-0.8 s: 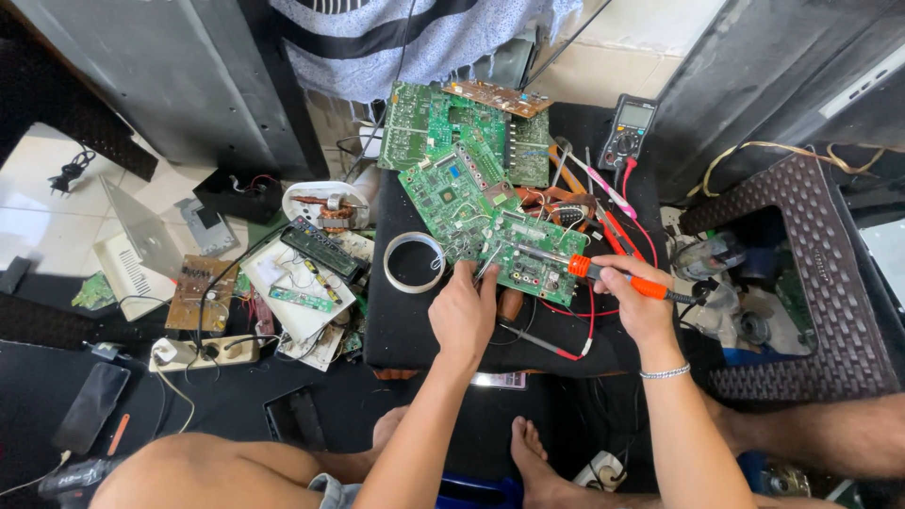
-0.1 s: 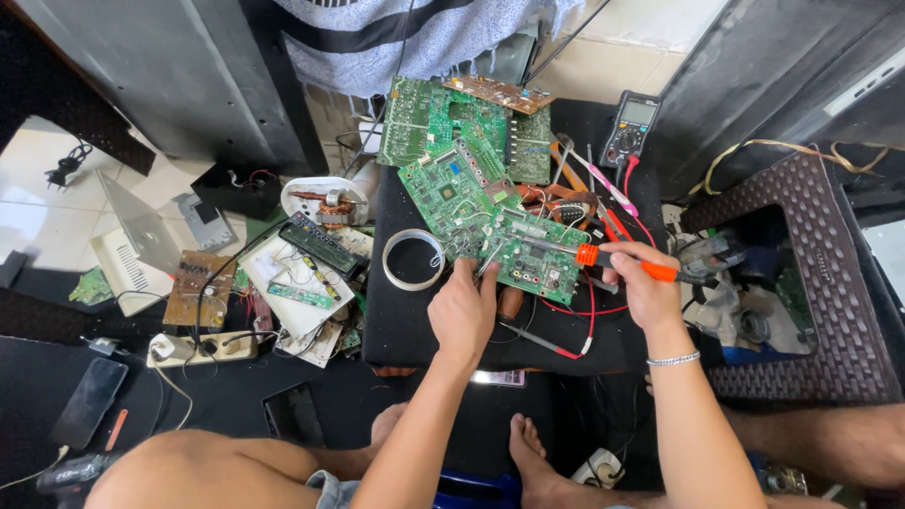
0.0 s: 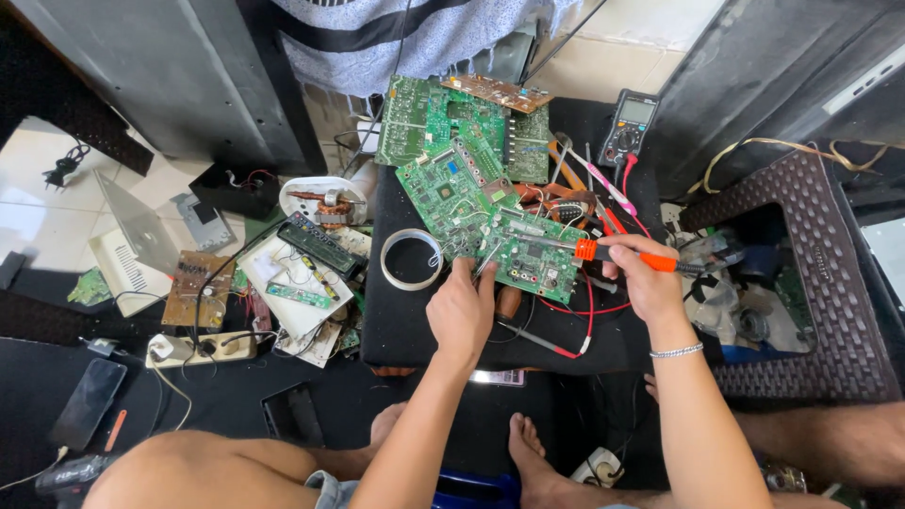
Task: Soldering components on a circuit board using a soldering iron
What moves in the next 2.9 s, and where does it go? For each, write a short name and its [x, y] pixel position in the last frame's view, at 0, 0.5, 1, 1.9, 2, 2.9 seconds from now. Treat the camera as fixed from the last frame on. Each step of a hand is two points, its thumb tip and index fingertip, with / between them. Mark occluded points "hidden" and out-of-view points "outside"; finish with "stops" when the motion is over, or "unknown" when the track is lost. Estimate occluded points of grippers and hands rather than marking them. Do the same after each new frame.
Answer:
orange soldering iron: [605, 253] [604, 252] [601, 265] [582, 291] [576, 297] [590, 285]
right hand: [611, 250]/[603, 240] [607, 249]/[601, 239] [605, 263]/[598, 253] [574, 296]/[572, 282] [570, 305]/[566, 292] [588, 289]/[583, 277]

